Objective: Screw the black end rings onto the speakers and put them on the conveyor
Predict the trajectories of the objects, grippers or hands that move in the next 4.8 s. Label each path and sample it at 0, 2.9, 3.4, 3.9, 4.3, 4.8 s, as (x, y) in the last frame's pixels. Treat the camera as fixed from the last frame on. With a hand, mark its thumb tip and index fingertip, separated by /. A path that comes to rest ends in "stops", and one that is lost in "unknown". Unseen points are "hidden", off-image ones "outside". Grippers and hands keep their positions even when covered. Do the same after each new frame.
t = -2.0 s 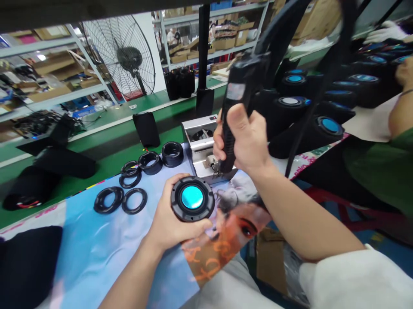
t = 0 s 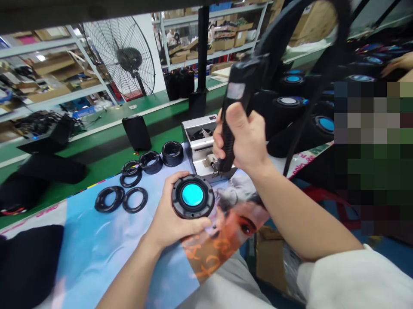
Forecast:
black electric screwdriver: (235, 113) hidden (143, 185) (143, 187) (142, 188) (130, 212)
black cylindrical speaker: (192, 199) (109, 160) stops
black cylindrical speaker: (55, 168) outside (75, 270) (84, 266) (98, 257) (106, 253)
black plastic end ring: (135, 200) (135, 200) (135, 200) (135, 200) (134, 200) (133, 230)
left hand: (215, 220)/(187, 175) (5, 138)/outside (136, 275)/(74, 225) (124, 275)/(101, 224) (125, 277)/(110, 220) (137, 288)/(117, 211)

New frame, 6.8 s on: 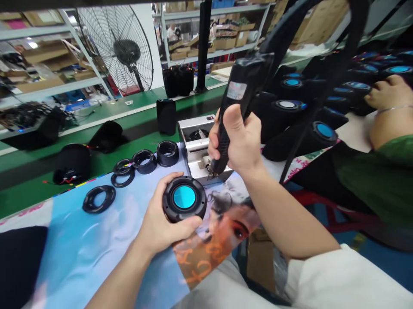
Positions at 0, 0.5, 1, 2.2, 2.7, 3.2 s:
black electric screwdriver: (234, 112) (225, 82) (165, 93) hidden hidden hidden
left hand: (203, 216)/(181, 175) (205, 227)/(183, 180) (207, 231)/(182, 181) (206, 227)/(181, 180) stops

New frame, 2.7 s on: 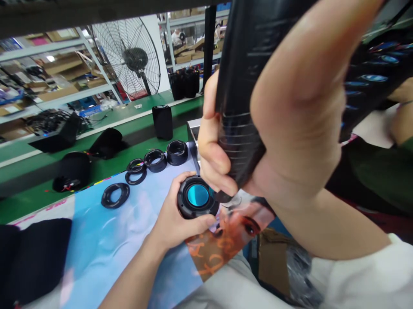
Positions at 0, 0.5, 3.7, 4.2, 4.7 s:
black electric screwdriver: (294, 87) (282, 90) hidden hidden hidden
black cylindrical speaker: (197, 199) (196, 198) (117, 156) (95, 160) (95, 160)
black cylindrical speaker: (106, 143) (106, 143) (106, 143) (64, 128) outside
left hand: (217, 215)/(194, 176) (216, 215)/(193, 174) (118, 139)/(112, 138) (90, 143)/(83, 142) (70, 178)/(16, 171)

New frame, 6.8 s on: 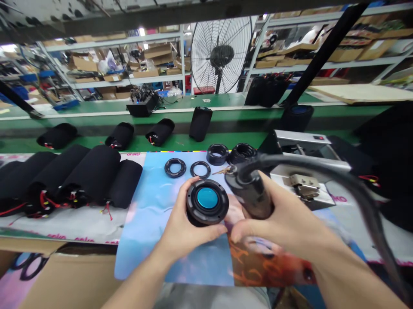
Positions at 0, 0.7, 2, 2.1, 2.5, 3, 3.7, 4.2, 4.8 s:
black electric screwdriver: (250, 193) (239, 189) (259, 191) (255, 194) (242, 204) (228, 211) outside outside outside
black cylindrical speaker: (207, 203) (209, 204) (209, 206) (210, 207) (209, 210) (204, 212) (248, 199) (280, 206) (280, 209)
black plastic end ring: (208, 199) (213, 200) (221, 199) (218, 203) (214, 206) (210, 209) (220, 199) (238, 206) (246, 210)
left hand: (228, 228)/(200, 179) (229, 235)/(200, 181) (217, 237)/(204, 190) (217, 240)/(203, 187) (214, 252)/(204, 184) (220, 257)/(204, 183) (261, 219)/(240, 177) (302, 234)/(269, 183) (306, 243)/(271, 185)
right hand: (221, 229)/(223, 186) (220, 218)/(219, 189) (220, 216)/(222, 178) (220, 221)/(221, 185) (219, 226)/(220, 202) (213, 230)/(210, 198) unknown

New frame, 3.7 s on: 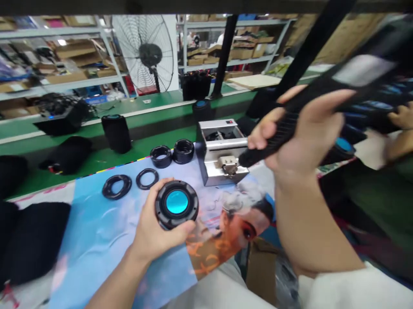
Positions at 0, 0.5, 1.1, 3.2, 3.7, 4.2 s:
black electric screwdriver: (310, 107) (268, 113) (269, 86) hidden hidden (280, 109)
black cylindrical speaker: (177, 205) (204, 200) stops
black plastic end ring: (177, 203) (203, 197) stops
left hand: (193, 218)/(172, 182) (222, 218)/(197, 178) (226, 226)/(199, 180) (225, 227)/(197, 180) (226, 226)/(200, 180) (225, 224)/(197, 178)
right hand: (325, 81)/(282, 105) (257, 102)/(248, 126) unknown

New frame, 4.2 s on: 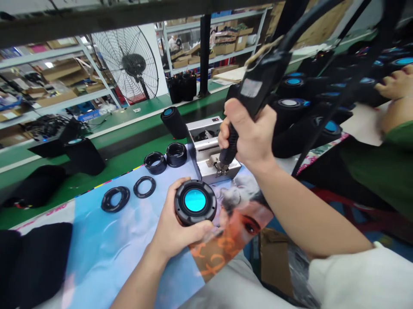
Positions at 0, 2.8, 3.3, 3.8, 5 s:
black electric screwdriver: (248, 105) hidden hidden (162, 105) (151, 216)
black cylindrical speaker: (195, 203) (112, 160) (94, 168) stops
black cylindrical speaker: (85, 156) (85, 156) (32, 155) (37, 230) (117, 250)
black plastic end ring: (145, 186) (145, 186) (145, 186) (145, 186) (130, 207)
left hand: (217, 223)/(188, 180) (111, 149)/(103, 147) (50, 147)/(37, 149) (108, 214)/(56, 206) (133, 275)/(87, 233)

